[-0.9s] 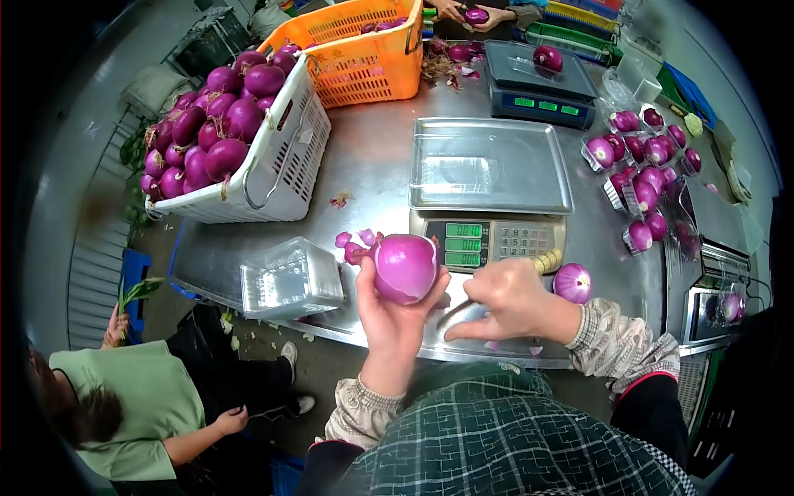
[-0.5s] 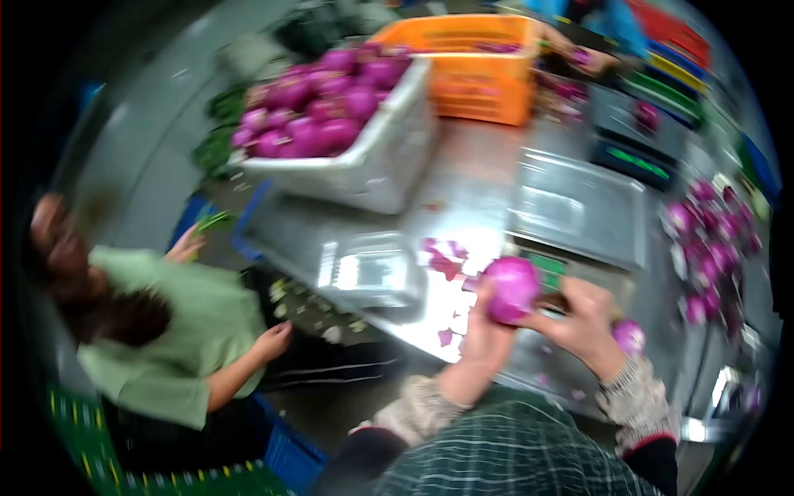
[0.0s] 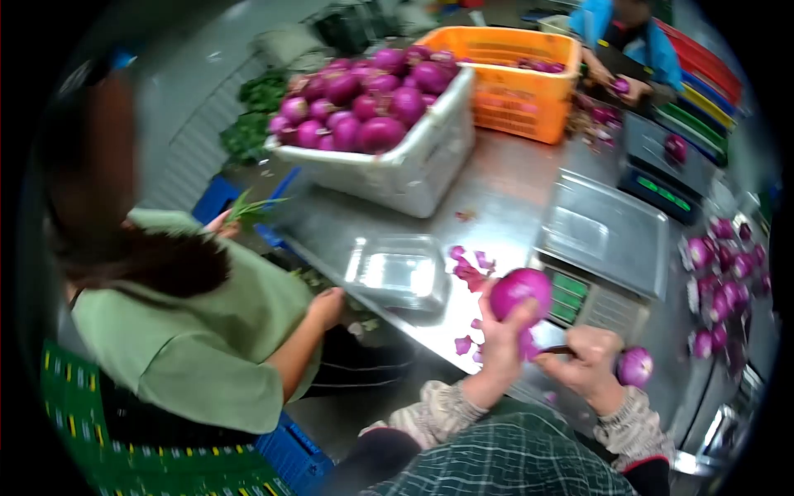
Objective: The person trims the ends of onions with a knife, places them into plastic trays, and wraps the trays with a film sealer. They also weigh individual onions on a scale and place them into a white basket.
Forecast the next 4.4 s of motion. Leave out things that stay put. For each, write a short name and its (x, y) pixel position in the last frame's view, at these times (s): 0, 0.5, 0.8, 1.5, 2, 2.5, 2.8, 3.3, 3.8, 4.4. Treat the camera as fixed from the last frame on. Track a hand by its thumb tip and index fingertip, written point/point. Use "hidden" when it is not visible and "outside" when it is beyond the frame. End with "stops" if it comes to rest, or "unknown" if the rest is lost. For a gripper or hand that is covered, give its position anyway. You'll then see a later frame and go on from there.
peeled red onion: (520, 296) (534, 309) (537, 309) (538, 304) (538, 310) (548, 303) (542, 295) (541, 309) (534, 316) (546, 323)
knife with yellow handle: (574, 351) (592, 332) (601, 336) (589, 336) (602, 327) (577, 342) (597, 346) (605, 332) (601, 342) (613, 329)
left hand: (522, 297)/(503, 277) (506, 295)/(532, 285) (513, 293)/(534, 284) (510, 295)/(543, 290) (512, 297)/(535, 280) (542, 289)/(544, 281) (520, 281)/(532, 272) (538, 319)/(535, 289) (526, 299)/(524, 287) (534, 303)/(551, 302)
right hand: (531, 360)/(571, 360) (542, 343)/(576, 331) (545, 345)/(580, 336) (540, 348)/(571, 337) (553, 336)/(583, 321) (540, 355)/(562, 348) (545, 366)/(568, 341) (556, 346)/(587, 329) (538, 364)/(566, 352) (563, 349)/(596, 336)

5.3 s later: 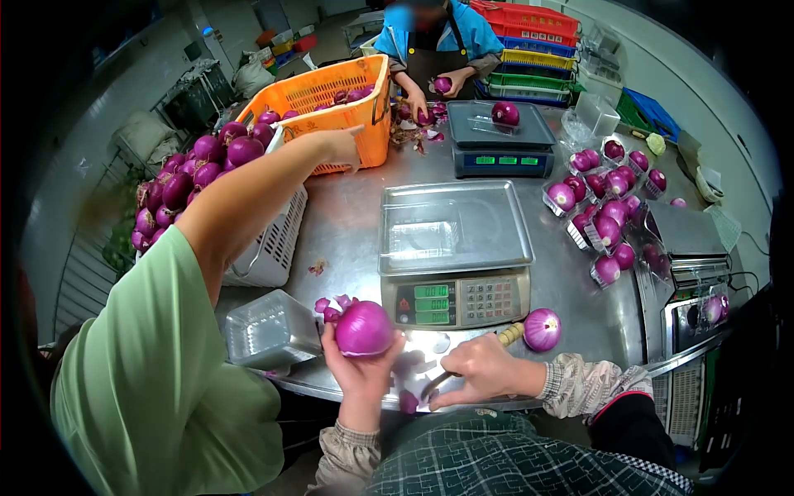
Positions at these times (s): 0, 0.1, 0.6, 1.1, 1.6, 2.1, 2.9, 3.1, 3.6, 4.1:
peeled red onion: (363, 330) (378, 331) (401, 342) (399, 339) (398, 332) (381, 324) (402, 322) (405, 324) (401, 303) (407, 218)
knife with yellow handle: (471, 360) (468, 349) (472, 322) (471, 320) (470, 320) (473, 341) (450, 303) (457, 303) (477, 323) (502, 341)
left hand: (325, 325)/(362, 310) (335, 328)/(375, 312) (371, 341)/(402, 317) (384, 344)/(396, 314) (382, 333)/(389, 311) (346, 311)/(376, 304) (361, 311)/(409, 302) (364, 308)/(415, 301) (391, 317)/(390, 279) (424, 229)/(393, 203)
right hand: (436, 406)/(465, 374) (426, 391)/(454, 360) (424, 363)/(454, 331) (428, 357)/(453, 325) (422, 358)/(451, 327) (430, 385)/(466, 359) (418, 347)/(448, 309) (420, 343)/(451, 311) (461, 342)/(467, 339) (489, 354)/(485, 357)

